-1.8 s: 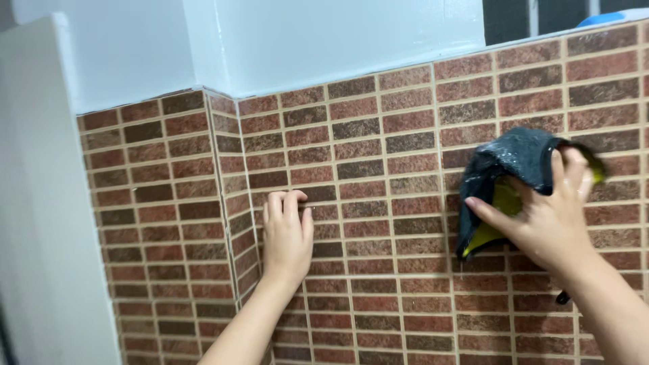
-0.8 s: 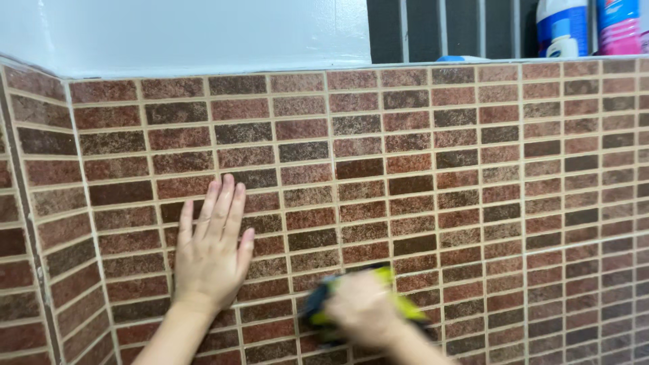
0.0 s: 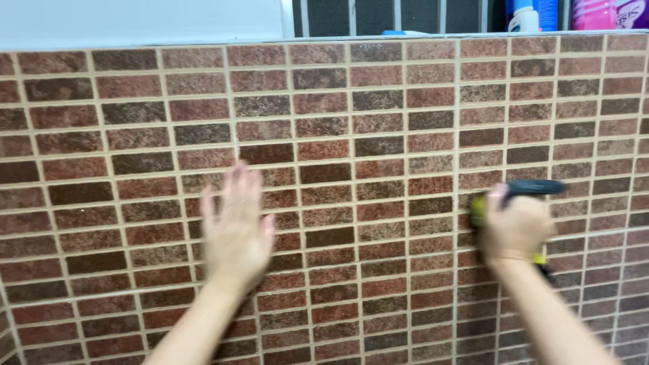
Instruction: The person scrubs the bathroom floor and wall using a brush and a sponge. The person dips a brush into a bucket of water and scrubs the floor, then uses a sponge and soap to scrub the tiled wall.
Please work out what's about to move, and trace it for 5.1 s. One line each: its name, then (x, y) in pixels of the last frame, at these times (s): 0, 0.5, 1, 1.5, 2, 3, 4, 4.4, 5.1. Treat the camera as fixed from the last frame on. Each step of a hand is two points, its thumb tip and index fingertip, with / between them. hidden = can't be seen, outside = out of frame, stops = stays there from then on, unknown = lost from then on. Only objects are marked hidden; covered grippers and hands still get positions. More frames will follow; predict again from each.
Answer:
yellow and dark grey cleaning cloth: (512, 218) (528, 225) (338, 177) (129, 184) outside outside outside outside (55, 300)
left hand: (278, 216)/(264, 171) (230, 230)/(214, 184) (125, 240)/(124, 190) outside outside outside outside outside outside
right hand: (488, 188)/(492, 218) (481, 203)/(495, 214) (285, 209)/(293, 176) (85, 225)/(94, 195) outside outside outside outside (21, 319)/(36, 279)

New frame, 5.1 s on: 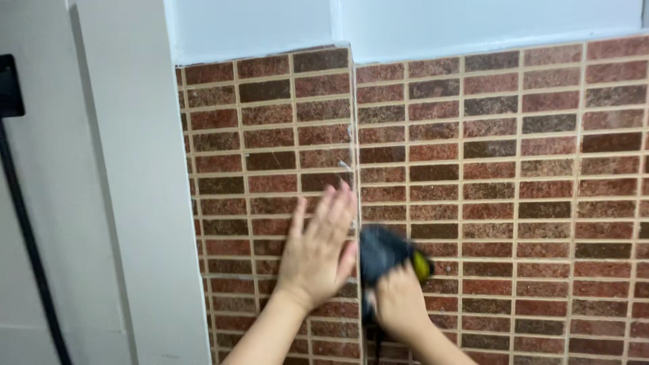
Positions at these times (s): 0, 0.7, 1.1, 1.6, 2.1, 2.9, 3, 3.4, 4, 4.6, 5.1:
yellow and dark grey cleaning cloth: (390, 264) (453, 296) (547, 220) (374, 264) (388, 259) outside outside outside outside outside outside
left hand: (356, 240)/(353, 193) (374, 235)/(364, 192) (363, 217)/(365, 177) (332, 249)/(309, 197) (342, 222)/(336, 173) (458, 211)/(459, 169) (460, 210)/(462, 168) (459, 212)/(465, 170) (452, 219)/(459, 181) (523, 194)/(517, 150) (617, 198)/(604, 152)
right hand: (370, 275)/(370, 246) (472, 292)/(446, 281) (502, 234)/(509, 207) (364, 262)/(364, 223) (393, 283)/(384, 248) outside (637, 214)/outside outside outside outside outside

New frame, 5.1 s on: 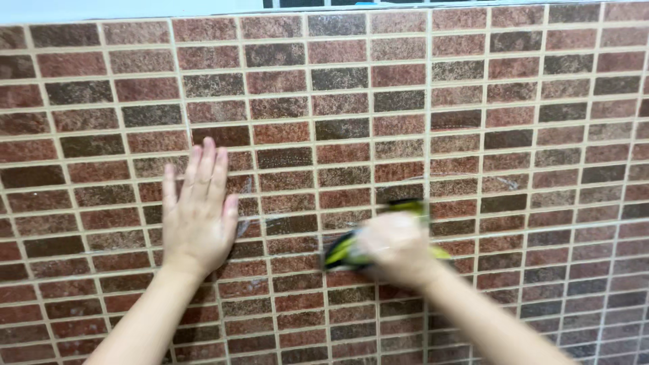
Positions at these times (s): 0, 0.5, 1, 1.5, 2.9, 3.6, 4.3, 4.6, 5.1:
yellow and dark grey cleaning cloth: (380, 241) (334, 271) (224, 280) (70, 260) (314, 148) (408, 256) (552, 169) (477, 233) (432, 134)
left hand: (234, 194)/(214, 146) (224, 228)/(214, 183) (120, 229)/(96, 182) outside (185, 188)/(168, 134) (353, 185)/(350, 137) (419, 181)/(425, 137) (414, 156)/(417, 108) (398, 154)/(395, 110)
right hand: (351, 235)/(363, 235) (322, 253)/(315, 251) (204, 275)/(201, 267) (78, 272)/(45, 233) (284, 166)/(298, 169) (420, 245)/(417, 240) (511, 160)/(542, 161) (464, 224)/(473, 214) (426, 168)/(438, 126)

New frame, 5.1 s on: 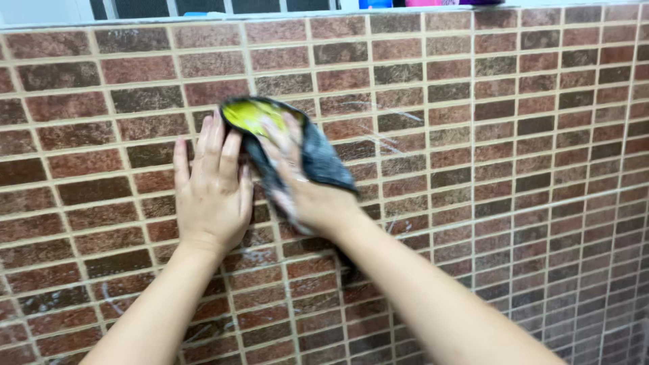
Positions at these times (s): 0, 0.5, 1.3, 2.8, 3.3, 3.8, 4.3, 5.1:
yellow and dark grey cleaning cloth: (287, 147) (458, 180) (643, 99) (624, 98) outside outside outside (486, 160)
left hand: (247, 171)/(235, 124) (389, 167)/(383, 122) (466, 124)/(455, 77) (445, 135)/(439, 89) (549, 150)/(554, 108) (544, 150)/(557, 109) (450, 179)/(454, 138) (379, 134)/(378, 87)
right hand: (289, 182)/(287, 139) (434, 199)/(447, 165) (570, 119)/(578, 90) (584, 108)/(613, 59) (616, 121)/(641, 91) (633, 107)/outside (600, 146)/(631, 142) (458, 158)/(474, 122)

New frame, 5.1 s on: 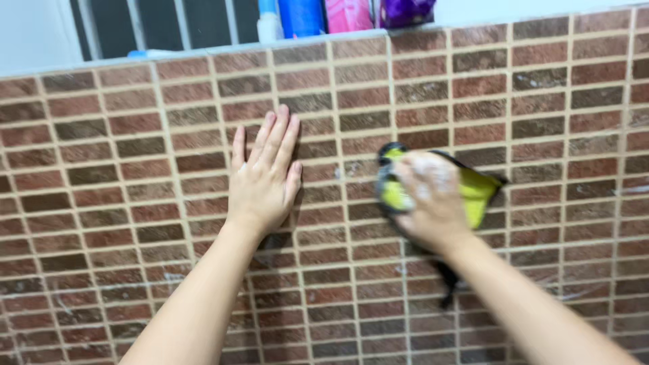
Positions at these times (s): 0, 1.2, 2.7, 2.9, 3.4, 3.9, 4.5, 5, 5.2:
yellow and dark grey cleaning cloth: (438, 195) (448, 158) (588, 89) outside (472, 159) (106, 162) (170, 195) (27, 168) outside
left hand: (295, 164)/(291, 119) (218, 170)/(202, 124) (424, 142)/(421, 93) (424, 147)/(421, 99) (240, 170)/(231, 123) (53, 168)/(40, 127) (34, 184)/outside outside outside
right hand: (409, 190)/(424, 153) (406, 169)/(441, 119) (543, 101)/(591, 47) (584, 95)/outside (394, 167)/(433, 111) (82, 193)/(64, 139) (151, 193)/(161, 182) (13, 163)/(1, 119) outside

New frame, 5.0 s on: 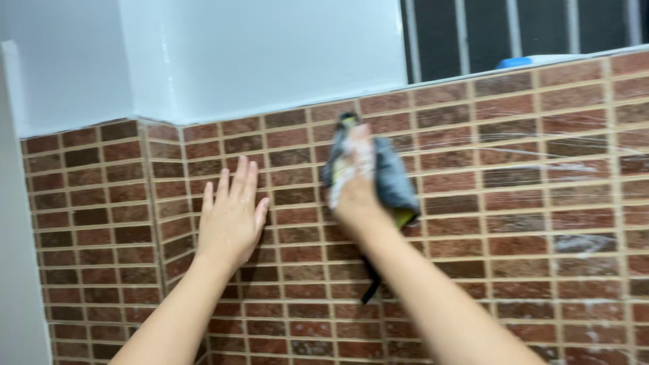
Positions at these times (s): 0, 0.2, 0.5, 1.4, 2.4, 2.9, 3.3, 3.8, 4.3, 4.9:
yellow and dark grey cleaning cloth: (370, 177) (332, 192) (366, 200) (388, 209) outside outside outside outside outside outside
left hand: (268, 202)/(250, 162) (235, 207)/(220, 168) (221, 200)/(210, 165) (194, 217)/(195, 180) (436, 218)/(425, 172) (571, 207)/(566, 159) (571, 210)/(567, 163) outside outside outside
right hand: (352, 174)/(364, 132) (317, 213)/(317, 166) (330, 190)/(353, 161) (365, 203)/(368, 200) outside outside outside outside outside outside

